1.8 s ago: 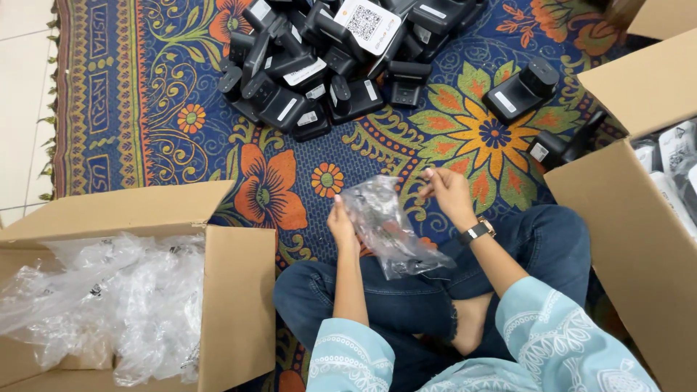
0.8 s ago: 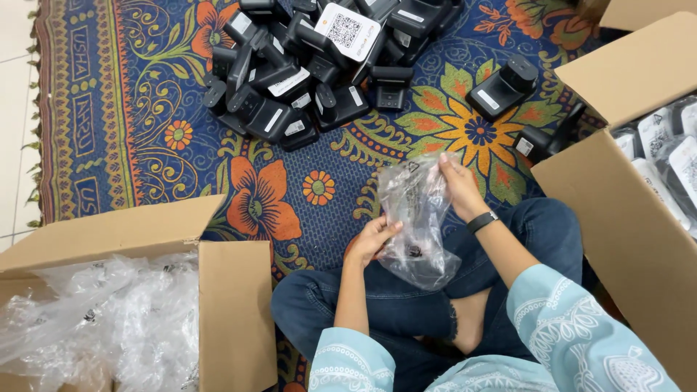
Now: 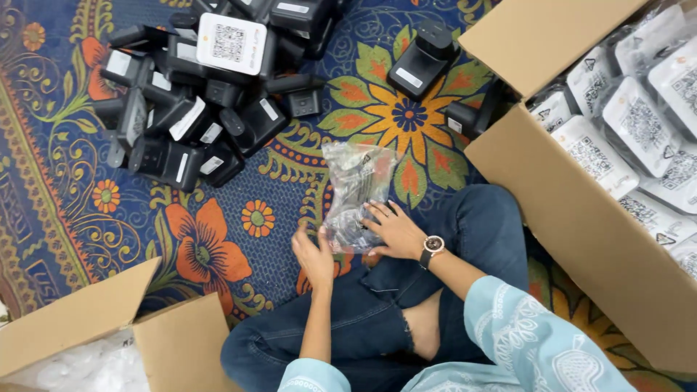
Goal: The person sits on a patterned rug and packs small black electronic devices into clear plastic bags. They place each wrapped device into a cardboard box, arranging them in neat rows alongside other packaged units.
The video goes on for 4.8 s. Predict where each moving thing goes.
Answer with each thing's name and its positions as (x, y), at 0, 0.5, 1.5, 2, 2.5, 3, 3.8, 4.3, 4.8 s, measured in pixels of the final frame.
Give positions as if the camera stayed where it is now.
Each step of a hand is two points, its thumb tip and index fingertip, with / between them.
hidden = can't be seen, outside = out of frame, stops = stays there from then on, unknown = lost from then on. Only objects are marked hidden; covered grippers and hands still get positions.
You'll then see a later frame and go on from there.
clear plastic bag: (356, 194) (349, 187) (362, 190) (359, 192) (346, 204) (334, 211) (366, 198) (348, 180) (357, 175)
black device with white QR code face: (473, 115) (485, 94) (290, 248) (317, 264) (314, 253) (297, 247) (319, 237) (312, 233) (329, 232)
left hand: (327, 227)/(315, 220) (481, 99)/(469, 79) (264, 251)/(278, 234) (298, 269)/(304, 251) (294, 264)/(301, 248) (288, 265)/(291, 255) (298, 263)/(308, 247) (306, 267)/(309, 251) (330, 269)/(326, 248)
right hand: (373, 253)/(362, 219) (368, 227)/(365, 214) (372, 234)/(371, 216) (340, 228)/(345, 220) (321, 215)/(319, 219) (320, 263)/(305, 239) (300, 251)/(294, 236) (347, 250)/(352, 239) (337, 235)/(337, 219)

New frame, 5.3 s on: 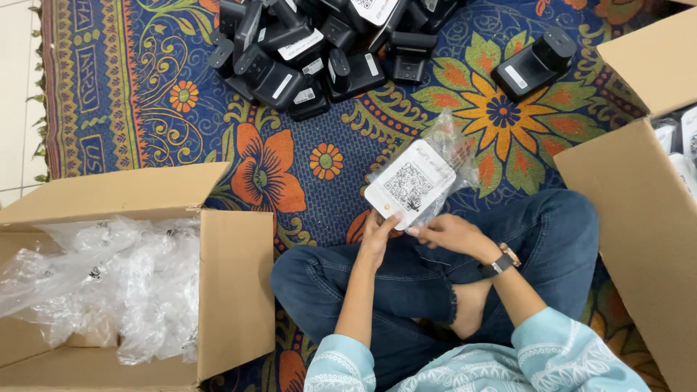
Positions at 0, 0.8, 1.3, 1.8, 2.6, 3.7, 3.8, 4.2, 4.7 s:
clear plastic bag: (430, 166) (401, 163) (395, 171) (396, 189) (417, 210) (457, 208) (459, 212) (459, 195) (423, 192)
black device with white QR code face: (409, 184) (396, 177) (392, 175) (399, 182) (422, 208) (457, 210) (458, 214) (458, 197) (422, 193)
left hand: (398, 215)/(394, 203) (376, 213)/(384, 198) (390, 213)/(389, 201) (400, 211)/(391, 199) (411, 216)/(402, 197) (466, 199)/(453, 193) (467, 204)/(452, 196) (476, 218)/(473, 197) (418, 187)/(405, 181)
right hand: (414, 233)/(422, 238) (367, 238)/(359, 218) (401, 208)/(407, 221) (403, 227)/(413, 230) (431, 228)/(445, 190) (472, 213)/(478, 187) (471, 206)/(469, 199) (482, 185)/(472, 190) (490, 207)/(501, 186)

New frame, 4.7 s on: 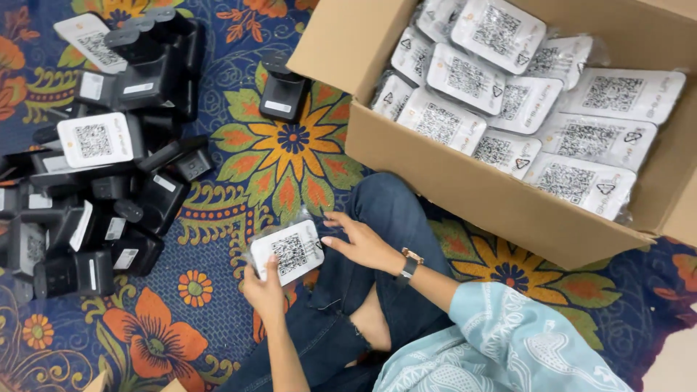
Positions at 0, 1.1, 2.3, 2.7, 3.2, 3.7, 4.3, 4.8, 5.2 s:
clear plastic bag: (289, 250) (516, 231) (603, 94) (599, 105) (626, 95) (598, 84) (585, 124) (663, 71) (625, 84)
black device with white QR code face: (289, 252) (516, 231) (603, 94) (599, 105) (623, 96) (598, 84) (585, 124) (663, 71) (627, 84)
left hand: (272, 258)/(262, 259) (501, 186)/(492, 175) (523, 168)/(509, 152) (525, 169)/(511, 154) (527, 169)/(514, 151) stops
right hand: (326, 241)/(327, 213) (517, 202)/(510, 164) (663, 65)/(639, 82) (656, 117)/(631, 106) (618, 44)/(640, 57) (602, 60)/(634, 27) (574, 112)/(600, 101) (687, 81)/(696, 94) (626, 89)/(624, 112)

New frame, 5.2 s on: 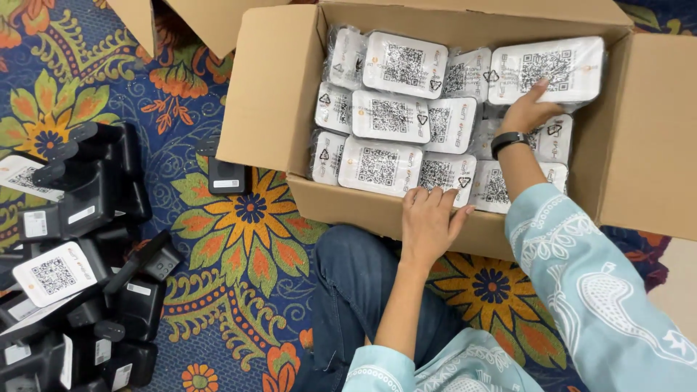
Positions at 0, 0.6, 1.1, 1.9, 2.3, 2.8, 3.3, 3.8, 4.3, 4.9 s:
clear plastic bag: (544, 72) (540, 78) (542, 72) (553, 144) hidden hidden hidden hidden hidden hidden
black device with white QR code face: (547, 72) (542, 78) (542, 72) (553, 144) hidden hidden hidden hidden hidden hidden
black device with white QR code face: (153, 259) (153, 259) (153, 259) (153, 259) (153, 259) (153, 259) (162, 285) (241, 368) outside outside
left hand: (469, 207)/(454, 192) (475, 209)/(459, 193) (471, 211)/(454, 193) (299, 350)/(286, 344) (310, 375)/(290, 378) (195, 322)/(151, 317) (169, 310)/(164, 305) outside outside outside
right hand: (546, 79)/(553, 97) (496, 97)/(503, 95) (482, 77)/(493, 44) (278, 333)/(265, 311) (313, 365)/(277, 324) (313, 389)/(281, 328) (315, 382)/(282, 325) (316, 373)/(282, 324) outside outside

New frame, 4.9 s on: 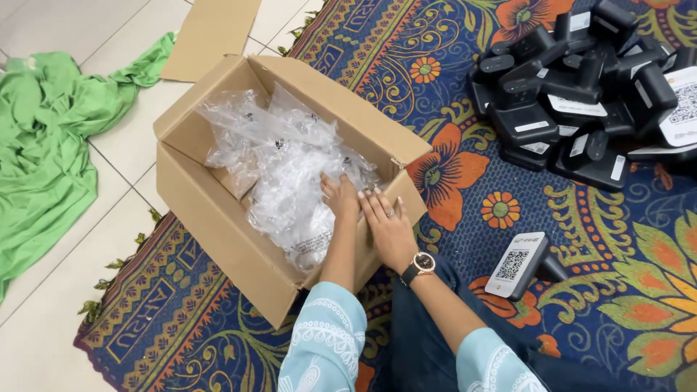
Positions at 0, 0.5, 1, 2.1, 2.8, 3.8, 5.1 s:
black device with white QR code face: (521, 265) (521, 265) (521, 265) (521, 265) (521, 265) (550, 283) (574, 294)
clear plastic bag: hidden (330, 170) (491, 215) (623, 306) (643, 287) (609, 256) (622, 284)
left hand: (353, 182)/(340, 175) (328, 166)/(323, 156) (522, 271)/(532, 262) (586, 347)/(594, 318) (555, 293)/(545, 256) (524, 298)/(515, 273) (556, 317)/(571, 299)
right hand: (375, 226)/(362, 191) (373, 231)/(366, 196) (570, 240)/(504, 242) (608, 327)/(597, 311) (673, 323)/(695, 326) (611, 299)/(608, 273) (613, 328)/(598, 310)

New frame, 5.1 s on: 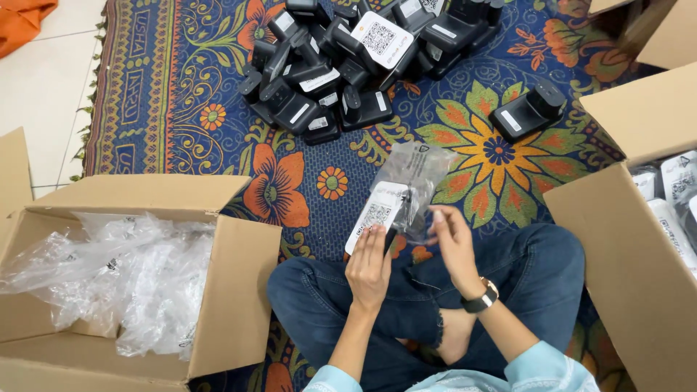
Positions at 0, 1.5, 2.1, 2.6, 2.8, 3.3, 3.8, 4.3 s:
black device with white QR code face: (379, 220) (420, 221) (419, 223) (428, 208) (432, 194) (433, 200) (439, 227) (431, 248)
clear plastic bag: (414, 185) (424, 200) (421, 215) (428, 215) (428, 207) (426, 213) (432, 230) (425, 243)
left hand: (386, 244)/(380, 225) (418, 258)/(396, 226) (403, 255)/(392, 255) (408, 245)/(402, 245) (396, 244)/(393, 241) (405, 221)/(400, 219) (426, 215)/(434, 217) (409, 219)/(406, 206)
right hand: (428, 220)/(419, 213) (428, 241)/(421, 237) (419, 265)/(411, 262) (421, 260)/(411, 253) (431, 246)/(419, 235) (411, 264)/(403, 256) (437, 248)/(459, 200) (425, 240)/(427, 222)

